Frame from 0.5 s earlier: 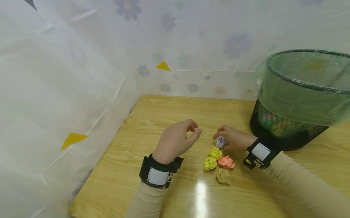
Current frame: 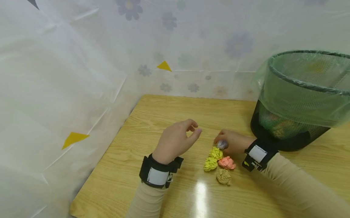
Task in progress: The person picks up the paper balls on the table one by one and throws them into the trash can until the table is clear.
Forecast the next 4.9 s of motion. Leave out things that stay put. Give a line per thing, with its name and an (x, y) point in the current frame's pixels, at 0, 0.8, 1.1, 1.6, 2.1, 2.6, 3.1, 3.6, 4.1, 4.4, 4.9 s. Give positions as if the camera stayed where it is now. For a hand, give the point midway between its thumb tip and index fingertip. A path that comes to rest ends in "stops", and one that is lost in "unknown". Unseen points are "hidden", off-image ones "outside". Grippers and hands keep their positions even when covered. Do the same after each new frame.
pale lavender paper ball: (223, 145) (226, 145) (229, 144) (234, 142) (239, 137) (242, 133) (247, 125) (251, 120) (255, 115) (257, 113) (261, 108)
right hand: (221, 149) (224, 149) (228, 148) (233, 146) (238, 142) (240, 138) (243, 130) (247, 125) (250, 120) (251, 118) (256, 113)

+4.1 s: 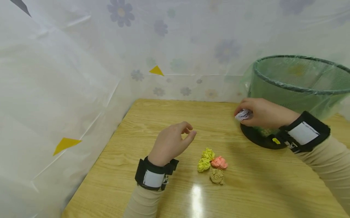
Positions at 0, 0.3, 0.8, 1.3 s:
pale lavender paper ball: (243, 115) (245, 113) (249, 109) (253, 104)
right hand: (239, 119) (240, 118) (244, 113) (248, 109)

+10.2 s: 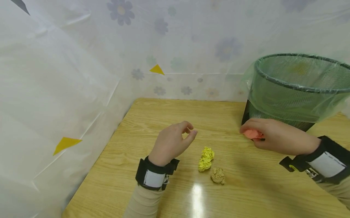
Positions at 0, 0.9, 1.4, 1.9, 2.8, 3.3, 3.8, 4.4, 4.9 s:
coral pink paper ball: (254, 134) (263, 124) (271, 118) (278, 108) (285, 100) (294, 93) (300, 88) (308, 78) (313, 71)
right hand: (248, 138) (258, 128) (266, 121) (273, 112) (280, 104) (288, 96) (293, 91) (300, 79) (306, 70)

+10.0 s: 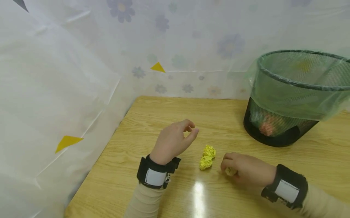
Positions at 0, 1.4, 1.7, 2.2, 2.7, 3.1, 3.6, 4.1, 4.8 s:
tan brown paper ball: (230, 171) (248, 147) (251, 145) (255, 140) (264, 130) (271, 122) (272, 118) (277, 111) (287, 100)
right hand: (229, 175) (245, 153) (247, 150) (251, 146) (260, 137) (268, 130) (268, 126) (273, 119) (283, 106)

